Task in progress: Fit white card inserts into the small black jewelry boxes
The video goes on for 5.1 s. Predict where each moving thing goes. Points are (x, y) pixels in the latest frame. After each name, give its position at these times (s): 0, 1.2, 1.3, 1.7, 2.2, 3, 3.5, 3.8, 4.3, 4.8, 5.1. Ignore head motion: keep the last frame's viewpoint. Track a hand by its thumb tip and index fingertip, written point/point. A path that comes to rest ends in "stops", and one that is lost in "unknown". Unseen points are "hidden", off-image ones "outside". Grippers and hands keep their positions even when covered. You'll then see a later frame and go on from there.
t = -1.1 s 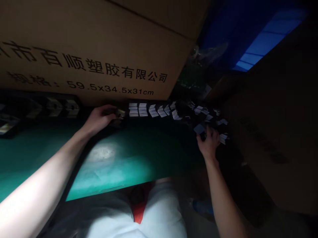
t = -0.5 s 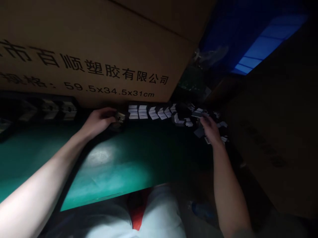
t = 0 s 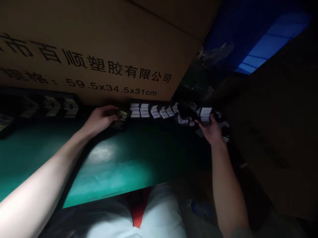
small black jewelry box: (120, 120) (120, 120) (120, 119) (120, 120) (120, 120) (123, 118) (124, 116) (123, 114) (128, 118) (133, 119) (135, 119)
white card insert: hidden hidden hidden hidden hidden (145, 119) (143, 125) (144, 127) (146, 119) (140, 121) (141, 122)
white card insert with gold mark: hidden hidden hidden hidden hidden (137, 124) (132, 131) stops
left hand: (118, 117)/(120, 111) (118, 116)/(119, 111) (118, 116)/(119, 111) (117, 116)/(119, 111) (118, 116)/(120, 112) (122, 116)/(122, 108) (123, 115)/(122, 108) (123, 113)/(121, 106) (128, 115)/(127, 108) (133, 119)/(131, 111) (135, 120)/(133, 112)
right hand: (210, 113)/(204, 113) (196, 110)/(193, 109) (194, 111)/(192, 109) (189, 112)/(190, 110) (192, 109)/(191, 108) (152, 118)/(149, 112) (143, 127)/(143, 115) (142, 129)/(140, 118) (147, 120)/(144, 121) (146, 123)/(140, 126) (145, 123)/(139, 125)

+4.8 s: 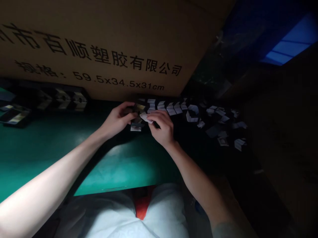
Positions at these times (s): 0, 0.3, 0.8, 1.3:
small black jewelry box: (138, 114) (140, 114) (143, 119) (143, 116)
left hand: (138, 114)/(137, 106) (139, 116)/(138, 107) (142, 116)/(142, 111) (141, 116)/(140, 108)

